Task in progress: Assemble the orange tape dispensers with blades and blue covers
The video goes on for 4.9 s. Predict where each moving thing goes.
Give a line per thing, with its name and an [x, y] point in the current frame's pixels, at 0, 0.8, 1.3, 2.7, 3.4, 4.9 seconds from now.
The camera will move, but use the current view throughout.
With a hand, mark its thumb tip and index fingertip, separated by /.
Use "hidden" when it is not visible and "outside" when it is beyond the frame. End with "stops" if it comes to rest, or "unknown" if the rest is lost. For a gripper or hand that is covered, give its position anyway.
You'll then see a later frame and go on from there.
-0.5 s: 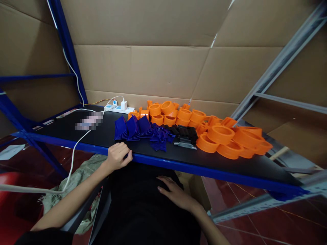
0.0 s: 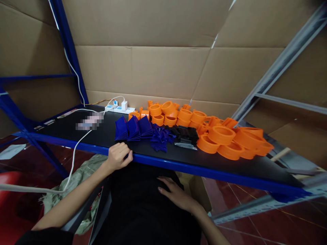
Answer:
orange tape dispenser frame: [134, 115] [134, 115] [134, 115] [140, 93] [165, 211] [152, 201]
left hand: [131, 151]/[128, 158] [87, 123]/[81, 111] [85, 124]/[81, 110] [131, 91]/[132, 91] [151, 161]/[160, 181] [157, 170]/[160, 162]
right hand: [159, 187]/[156, 178] [159, 187]/[156, 179] [159, 188]/[156, 179] [161, 183]/[158, 177] [185, 177]/[176, 155] [170, 165]/[166, 164]

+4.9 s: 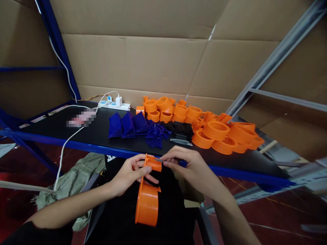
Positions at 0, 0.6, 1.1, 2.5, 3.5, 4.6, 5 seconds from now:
orange tape dispenser frame: [147, 197] [148, 201] [146, 201] [146, 190] [155, 176] [142, 180] [139, 175]
serrated metal blade: [159, 160] [152, 158] [153, 157] [150, 150] [157, 140] [147, 143] [142, 139]
black plastic insert: hidden hidden hidden hidden [185, 120] [147, 148] [143, 142]
left hand: [152, 167]/[155, 159] [153, 167]/[155, 163] [151, 163]/[153, 163] [148, 155]/[150, 154] [155, 144]/[156, 145] [151, 148]/[150, 146] [146, 142]/[147, 143]
right hand: [165, 162]/[161, 161] [155, 157]/[152, 154] [178, 129]/[179, 127] [178, 126]/[177, 125] [182, 119]/[181, 115] [157, 153]/[154, 153] [160, 137]/[159, 131]

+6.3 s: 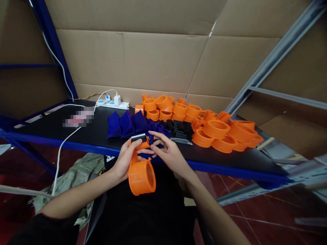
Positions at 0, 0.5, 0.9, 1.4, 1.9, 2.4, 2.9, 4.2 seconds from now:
orange tape dispenser frame: [141, 173] [143, 176] [147, 177] [153, 174] [153, 175] [155, 174] [157, 157] [160, 124]
serrated metal blade: [138, 136] [141, 139] [142, 138] [143, 139] [144, 138] [144, 139] [150, 128] [159, 107]
black plastic insert: [140, 140] [142, 142] [143, 142] [145, 142] [145, 142] [146, 142] [151, 132] [159, 109]
small blue side cover: [151, 140] [154, 141] [160, 140] hidden hidden hidden [160, 133] [167, 112]
left hand: [144, 139]/[143, 138] [146, 142]/[146, 140] [148, 141]/[147, 141] [150, 141]/[146, 140] [150, 141]/[146, 140] [152, 141]/[147, 140] [155, 130]/[152, 130] [162, 108]/[159, 112]
right hand: [151, 146]/[149, 132] [155, 144]/[155, 136] [162, 133]/[162, 145] [152, 133]/[158, 146] [153, 134]/[157, 148] [155, 139]/[153, 141] [164, 135]/[155, 131] [167, 116]/[167, 104]

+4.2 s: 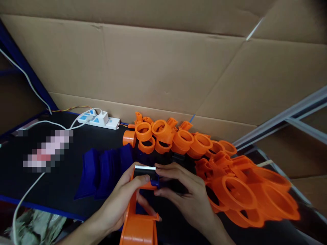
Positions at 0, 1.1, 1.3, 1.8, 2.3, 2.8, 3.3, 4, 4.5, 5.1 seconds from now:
orange tape dispenser frame: [138, 225] [135, 191] [134, 204] [136, 238] [134, 214] [136, 216] [123, 225] [118, 209] [124, 199] [130, 207]
serrated metal blade: [145, 167] [140, 156] [141, 163] [138, 168] [136, 172] [133, 168] hidden hidden hidden hidden
black plastic insert: [145, 173] [139, 161] [140, 170] [138, 176] [139, 177] [138, 170] hidden hidden hidden hidden
small blue side cover: [155, 182] [149, 169] [149, 180] [149, 184] [147, 181] hidden hidden [112, 160] [113, 158] [119, 163]
large curved blue cover: hidden hidden hidden hidden hidden hidden hidden hidden [143, 162] [141, 177]
left hand: [150, 174]/[147, 167] [147, 162]/[146, 158] [147, 173]/[146, 168] [129, 175]/[146, 161] [132, 186]/[140, 162] [139, 183]/[134, 156] [95, 152]/[133, 149] [107, 150]/[133, 152] [110, 151]/[128, 143] [123, 161]/[126, 158]
right hand: [156, 190]/[157, 173] [151, 172]/[151, 159] [153, 184]/[150, 171] [150, 189]/[152, 189] [158, 187]/[149, 176] [156, 208]/[145, 192] [161, 180]/[144, 197] [130, 159]/[127, 156] [151, 168]/[150, 155] [143, 197]/[145, 178]

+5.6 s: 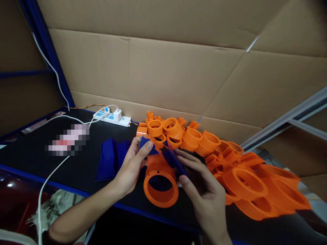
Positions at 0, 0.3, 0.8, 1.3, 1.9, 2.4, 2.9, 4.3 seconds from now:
orange tape dispenser frame: [159, 180] [161, 180] [162, 184] [174, 182] [171, 196] [172, 201] [170, 200] [127, 113]
serrated metal blade: hidden hidden hidden [161, 172] [158, 188] [161, 191] [159, 192] hidden
small blue side cover: [148, 146] [148, 149] [150, 156] [162, 195] [158, 212] [161, 219] [159, 218] hidden
large curved blue cover: [174, 161] [167, 160] [170, 165] [187, 194] [185, 209] [187, 214] [185, 212] [121, 99]
left hand: [151, 142]/[152, 139] [154, 145]/[151, 140] [165, 161]/[154, 139] [182, 218]/[176, 159] outside/[181, 174] outside/[188, 177] outside/[184, 180] [155, 175]/[134, 139]
right hand: [178, 171]/[176, 158] [170, 173]/[169, 159] [172, 177]/[173, 165] [187, 179]/[187, 175] [188, 189]/[194, 188] [188, 189]/[184, 182] [187, 188]/[185, 189] [133, 106]/[132, 106]

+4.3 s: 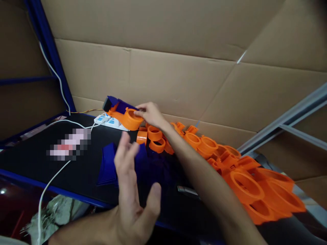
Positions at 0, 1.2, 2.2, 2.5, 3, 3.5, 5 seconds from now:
orange tape dispenser frame: [129, 119] [123, 135] stops
black plastic insert: [107, 105] [105, 131] hidden hidden hidden hidden hidden
large curved blue cover: [123, 105] [118, 128] stops
orange tape dispenser frame: hidden [152, 122] [156, 201] [148, 212] [148, 214] [149, 217] [147, 220]
serrated metal blade: hidden hidden hidden hidden [190, 190] [187, 189] [159, 173]
left hand: [156, 178]/[138, 145] [176, 183]/[183, 183] [168, 166]/[166, 161] [160, 173]/[160, 170] [157, 178]/[156, 170] stops
right hand: [134, 112]/[133, 112] [153, 129]/[148, 116] [191, 190]/[183, 188] [194, 193]/[188, 192] [191, 190]/[192, 191] [188, 187]/[189, 191] [181, 166]/[180, 161]

